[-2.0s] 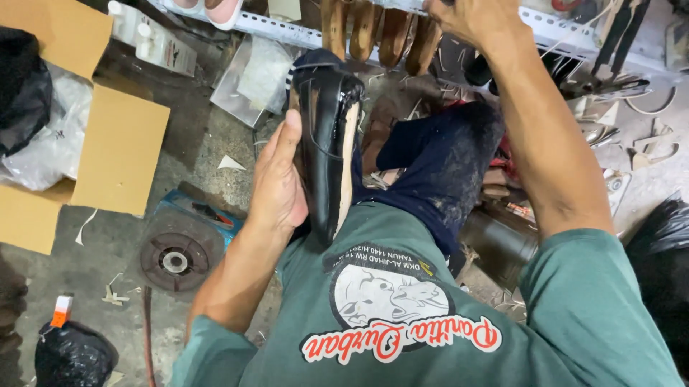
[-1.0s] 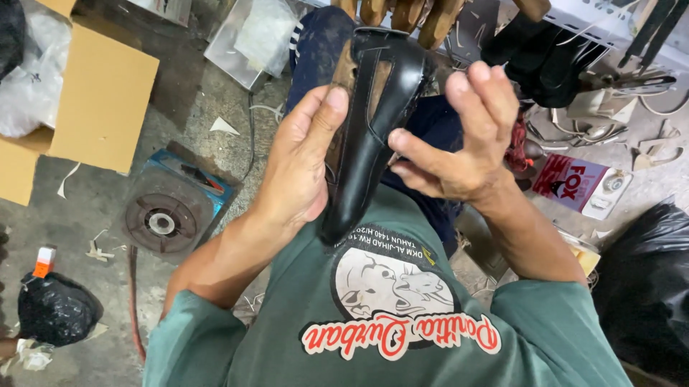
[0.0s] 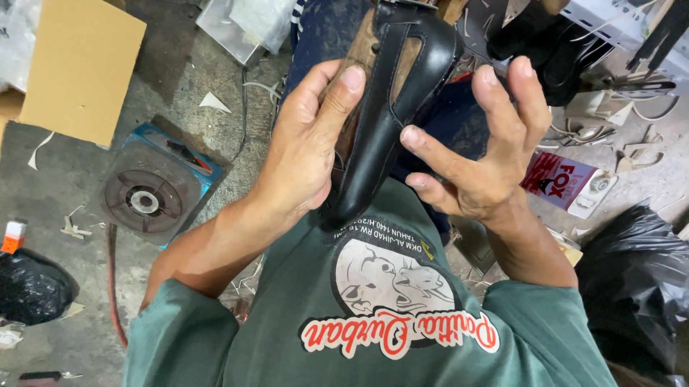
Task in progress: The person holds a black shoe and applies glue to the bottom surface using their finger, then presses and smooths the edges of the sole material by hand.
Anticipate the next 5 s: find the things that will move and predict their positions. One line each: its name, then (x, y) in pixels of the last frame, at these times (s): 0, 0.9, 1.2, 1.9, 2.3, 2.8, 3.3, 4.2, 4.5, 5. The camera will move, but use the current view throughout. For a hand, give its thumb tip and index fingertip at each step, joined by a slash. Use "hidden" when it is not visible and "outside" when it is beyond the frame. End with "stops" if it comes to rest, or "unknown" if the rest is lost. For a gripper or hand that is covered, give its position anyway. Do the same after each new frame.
black leather shoe on a wooden last: (383, 111) (384, 111) (385, 115) (394, 122) (403, 130) (405, 141) (403, 145) (403, 163) (403, 169) (406, 176)
left hand: (357, 74)/(371, 71) (354, 78)/(369, 72) (356, 80)/(371, 74) (364, 90)/(378, 72) (369, 106)/(382, 84) (370, 123)/(378, 86) (366, 131)/(375, 93) (362, 155)/(376, 114) (362, 163)/(374, 119) (364, 170)/(381, 130)
right hand: (424, 186)/(405, 133) (425, 182)/(407, 131) (450, 155)/(438, 97) (473, 162)/(460, 95) (486, 188)/(469, 124) (493, 211)/(466, 156) (485, 227)/(461, 166) (488, 244)/(465, 174) (480, 257)/(450, 190) (472, 269)/(443, 206)

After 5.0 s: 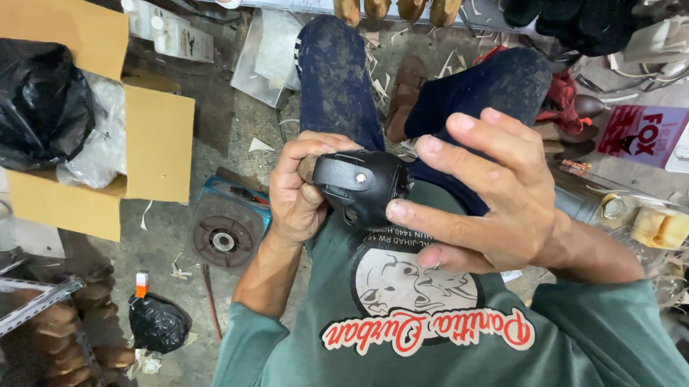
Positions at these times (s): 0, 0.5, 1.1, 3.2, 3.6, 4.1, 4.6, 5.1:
black leather shoe on a wooden last: (360, 188) (358, 195) (347, 147) (306, 122) (349, 125) (360, 135) (366, 142) (365, 144)
left hand: (311, 192)/(332, 151) (314, 196)/(332, 159) (313, 126)/(338, 104) (280, 126)/(288, 79) (317, 123)/(340, 75) (326, 148)/(336, 82) (335, 161)/(332, 81) (333, 164)/(329, 81)
right hand: (428, 265)/(394, 209) (429, 268)/(394, 211) (401, 164)/(378, 111) outside (388, 184)/(376, 108) (415, 186)/(400, 130) (423, 187)/(402, 133) (419, 191)/(397, 128)

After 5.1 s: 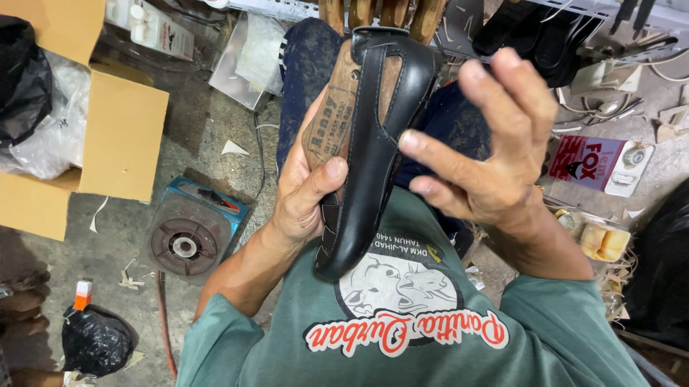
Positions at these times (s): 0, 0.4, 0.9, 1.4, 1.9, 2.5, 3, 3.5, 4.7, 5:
black leather shoe on a wooden last: (368, 148) (368, 153) (370, 158) (364, 159) (360, 146) (360, 145) (358, 145) (359, 149) (354, 140) (356, 139)
left hand: (342, 163)/(335, 88) (342, 167)/(333, 95) (347, 174)/(343, 94) (340, 168)/(340, 104) (335, 152)/(336, 99) (338, 152)/(342, 92) (337, 154)/(337, 95) (337, 156)/(339, 97) (326, 138)/(337, 106) (331, 140)/(340, 112)
right hand: (423, 193)/(403, 134) (436, 183)/(414, 124) (464, 161)/(436, 103) (486, 103)/(476, 57) (410, 194)/(390, 148) (409, 183)/(393, 127) (409, 203)/(388, 166) (404, 203)/(386, 148) (375, 247)/(367, 229) (391, 225)/(371, 186)

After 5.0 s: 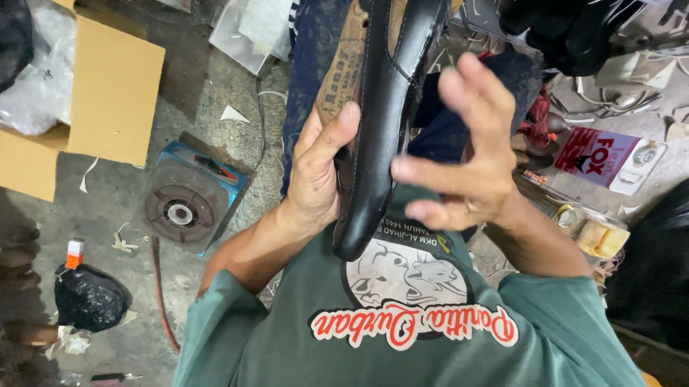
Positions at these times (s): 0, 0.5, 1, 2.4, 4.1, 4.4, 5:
black leather shoe on a wooden last: (379, 111) (375, 105) (372, 103) (390, 123) (345, 92) (379, 94) (396, 111)
left hand: (353, 109)/(363, 78) (343, 96)/(352, 64) (346, 91)/(354, 65) (364, 121)/(373, 75) (322, 70)/(361, 72) (352, 59)/(385, 66) (379, 75)/(411, 88)
right hand: (412, 210)/(394, 166) (406, 228)/(385, 199) (411, 223)/(392, 192) (433, 206)/(413, 151) (498, 26)/outside (396, 224)/(402, 160) (426, 227)/(419, 175)

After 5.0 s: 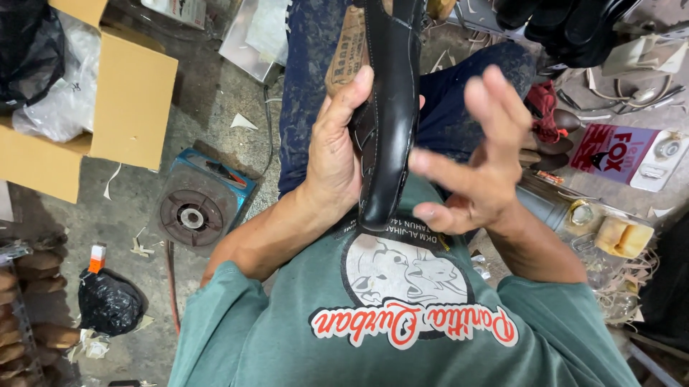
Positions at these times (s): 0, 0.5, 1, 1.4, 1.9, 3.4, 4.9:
black leather shoe on a wooden last: (385, 105) (384, 106) (379, 113) (380, 125) (380, 136) (367, 141) (342, 125)
left hand: (368, 72)/(399, 84) (363, 68)/(391, 81) (361, 71)/(384, 81) (360, 83)/(370, 83) (360, 95)/(375, 106) (356, 107)/(386, 104) (291, 120)/(329, 104)
right hand: (419, 214)/(409, 163) (416, 204)/(405, 158) (412, 207)/(399, 160) (401, 208)/(393, 177) (402, 201)/(383, 158) (499, 60)/(553, 0) unknown

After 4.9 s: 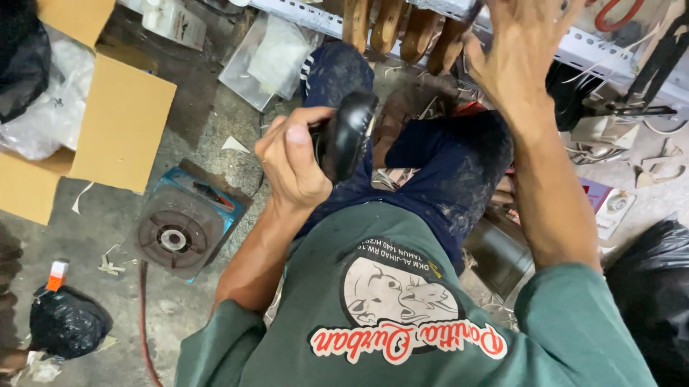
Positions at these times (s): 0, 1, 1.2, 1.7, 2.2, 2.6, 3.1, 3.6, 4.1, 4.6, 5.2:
black leather shoe on a wooden last: (344, 138) (379, 156) (379, 157) (377, 158) (377, 167) (375, 175) (375, 182) (372, 183) (374, 179) (378, 174) (370, 143)
left hand: (298, 129)/(331, 115) (329, 141)/(364, 135) (328, 141)/(364, 135) (326, 144)/(364, 135) (324, 159)/(364, 140) (324, 169)/(367, 142) (323, 182)/(367, 143) (320, 192)/(368, 145) (325, 181)/(367, 145) (339, 159)/(367, 145) (324, 114)/(338, 132)

